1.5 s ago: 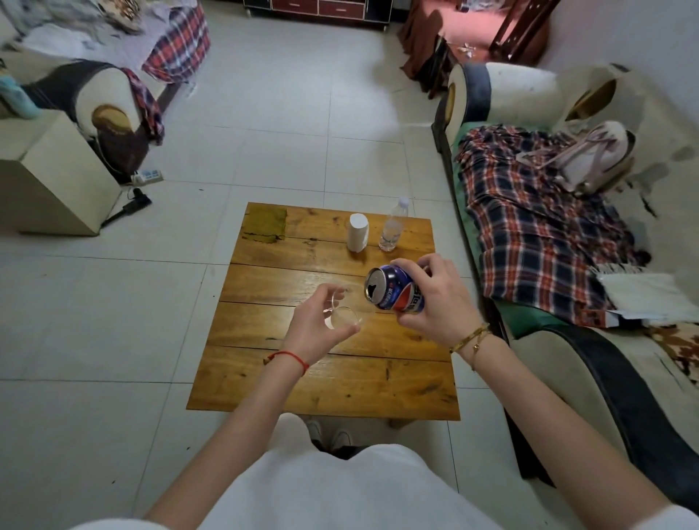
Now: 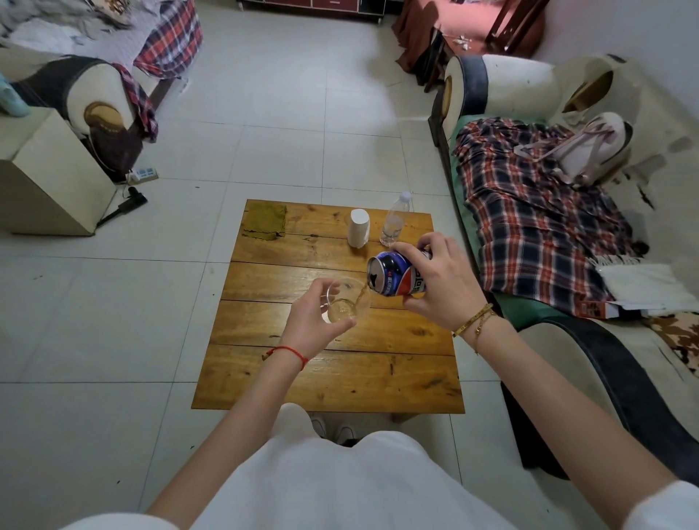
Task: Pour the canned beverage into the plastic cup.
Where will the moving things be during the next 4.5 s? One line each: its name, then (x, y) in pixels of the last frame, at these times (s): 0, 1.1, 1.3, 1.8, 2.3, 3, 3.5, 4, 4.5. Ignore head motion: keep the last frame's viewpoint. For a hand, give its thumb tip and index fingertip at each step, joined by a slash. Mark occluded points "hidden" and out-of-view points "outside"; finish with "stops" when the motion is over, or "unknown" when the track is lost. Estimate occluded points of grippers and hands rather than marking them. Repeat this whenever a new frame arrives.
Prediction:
blue Pepsi can: (396, 274) (397, 271) (397, 269) (396, 265) (396, 263) (388, 256) stops
clear plastic cup: (345, 303) (346, 298) (345, 297) (343, 296) (345, 293) (344, 287) stops
left hand: (358, 321)/(343, 284) (358, 317)/(343, 280) (359, 317)/(342, 280) (357, 314)/(341, 279) (357, 312)/(341, 277) (356, 305)/(339, 271) stops
right hand: (405, 298)/(400, 247) (405, 294)/(400, 244) (405, 292)/(399, 242) (405, 289)/(399, 239) (404, 286)/(399, 237) (397, 278)/(392, 230) stops

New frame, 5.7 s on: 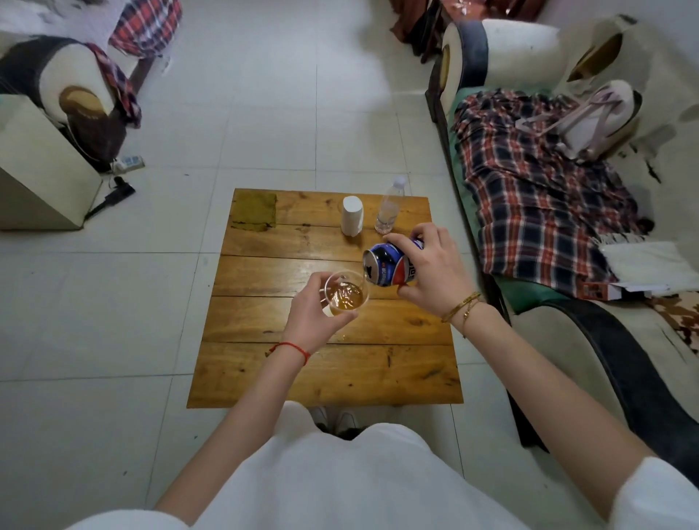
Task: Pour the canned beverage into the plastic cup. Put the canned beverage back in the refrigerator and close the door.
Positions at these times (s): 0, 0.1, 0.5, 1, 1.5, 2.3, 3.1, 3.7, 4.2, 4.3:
blue Pepsi can: (391, 263) (391, 267) (395, 277) (394, 300) (386, 317) (387, 321) (382, 329) (320, 335) (127, 427) (75, 462)
clear plastic cup: (345, 294) (343, 297) (317, 283) (311, 302) (311, 314) (312, 322) stops
left hand: (359, 313)/(340, 278) (357, 314)/(338, 281) (332, 297)/(307, 269) (323, 313)/(304, 293) (323, 322)/(303, 305) (323, 341)/(303, 334) (363, 333)/(370, 341) (304, 344)/(313, 348) (118, 449)/(143, 442) (66, 488)/(95, 474)
right hand: (400, 285)/(392, 236) (395, 292)/(392, 243) (383, 298)/(398, 264) (377, 311)/(397, 294) (371, 324)/(391, 308) (372, 329)/(395, 311) (372, 344)/(390, 319) (330, 354)/(330, 317) (137, 441)/(126, 406) (76, 478)/(68, 441)

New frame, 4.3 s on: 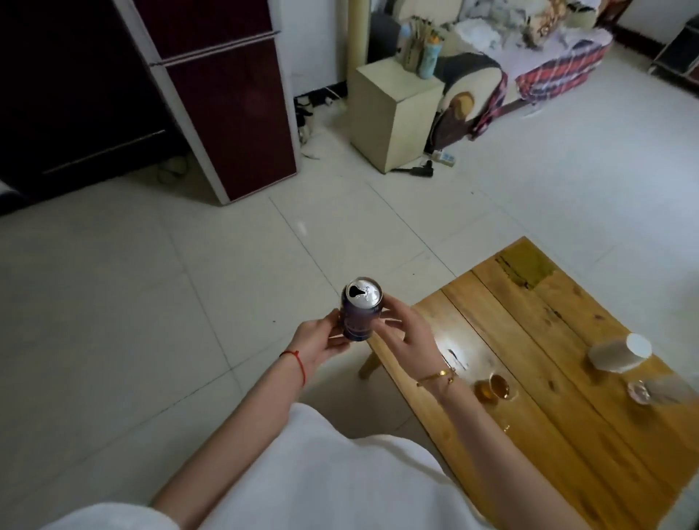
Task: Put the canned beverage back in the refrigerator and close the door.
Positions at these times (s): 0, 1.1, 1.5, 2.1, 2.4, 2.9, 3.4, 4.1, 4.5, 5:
blue Pepsi can: (360, 308) (154, 135) (125, 87) (65, 30) (46, 17) (43, 2) outside outside outside outside
dark red upper refrigerator door: (205, 24) (205, 24) (205, 24) (205, 24) (205, 24) (205, 24) outside outside outside outside
left hand: (339, 314)/(348, 322) (143, 148)/(157, 164) (111, 95)/(119, 101) (78, 51)/(61, 37) (60, 34)/(43, 22) (54, 18)/(36, 2) (67, 7)/outside outside outside outside
right hand: (369, 320)/(374, 296) (155, 127)/(156, 117) (128, 80)/(130, 75) (71, 27)/(75, 27) (50, 14)/(54, 12) outside outside outside outside outside

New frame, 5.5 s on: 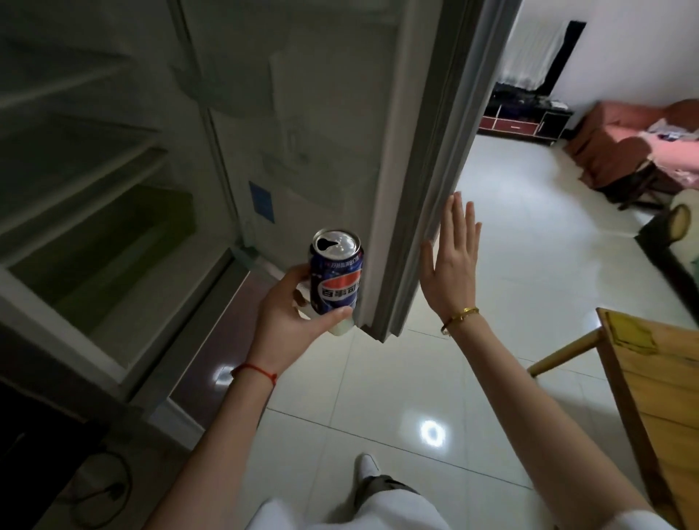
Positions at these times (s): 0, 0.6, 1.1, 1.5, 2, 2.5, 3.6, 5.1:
blue Pepsi can: (335, 273) (403, 194) (416, 122) (410, 66) (409, 84) (407, 87) (404, 110) hidden
dark red upper refrigerator door: (339, 148) (336, 117) (328, 102) (319, 78) (318, 78) (319, 78) (331, 90) (222, 112)
left hand: (352, 311)/(326, 271) (408, 233)/(390, 204) (426, 160)/(399, 140) (413, 109)/(397, 82) (415, 117)/(407, 99) (413, 120)/(406, 105) (432, 187)/(414, 155) (219, 310)/(163, 293)
right hand: (430, 235)/(452, 200) (459, 171)/(476, 150) (463, 126)/(468, 121) (463, 107)/(459, 110) (463, 108)/(456, 109) (463, 111)/(463, 111) (478, 138)/(472, 135) (252, 302)/(214, 260)

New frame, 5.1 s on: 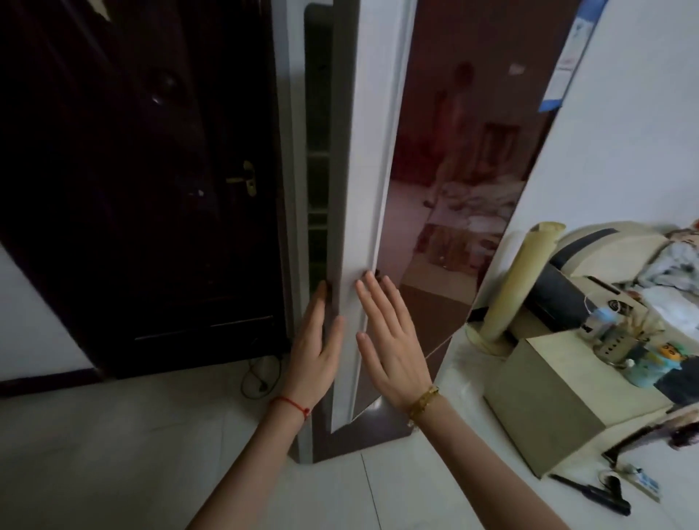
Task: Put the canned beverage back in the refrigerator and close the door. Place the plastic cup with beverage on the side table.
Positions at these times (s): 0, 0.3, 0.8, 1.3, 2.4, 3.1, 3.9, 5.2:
dark red upper refrigerator door: (453, 202) (438, 176) (428, 164) (390, 313) stops
left hand: (343, 316)/(331, 282) (308, 277)/(299, 250) (290, 253)/(279, 228) (284, 260)/(270, 232) (319, 361)/(331, 336) outside unknown
right hand: (361, 328)/(364, 285) (324, 279)/(329, 243) (304, 248)/(307, 215) (304, 249)/(308, 216) (375, 384)/(400, 363) outside unknown

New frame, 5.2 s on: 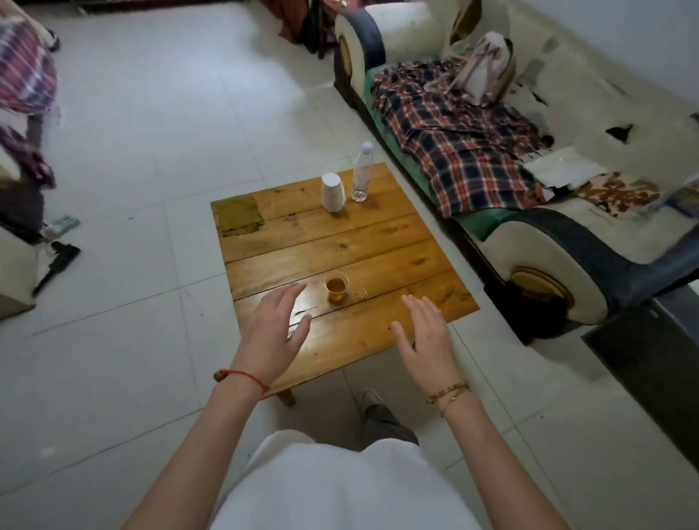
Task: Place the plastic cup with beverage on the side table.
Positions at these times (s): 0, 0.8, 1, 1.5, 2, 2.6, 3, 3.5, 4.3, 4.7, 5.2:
clear plastic cup: (336, 287) (336, 287) (336, 287) (337, 289) (332, 286) (302, 315) (196, 380) outside outside outside outside
left hand: (308, 315)/(303, 282) (336, 283)/(313, 262) (341, 293)/(316, 270) (345, 294)/(326, 279) (341, 288)/(323, 273) (320, 318)/(288, 302) (214, 385)/(173, 372) outside outside outside outside
right hand: (395, 322)/(404, 296) (383, 254)/(379, 247) (371, 266)/(364, 266) (347, 281)/(343, 282) (341, 279)/(337, 285) (313, 304)/(317, 320) (217, 360)/(217, 378) outside outside outside outside

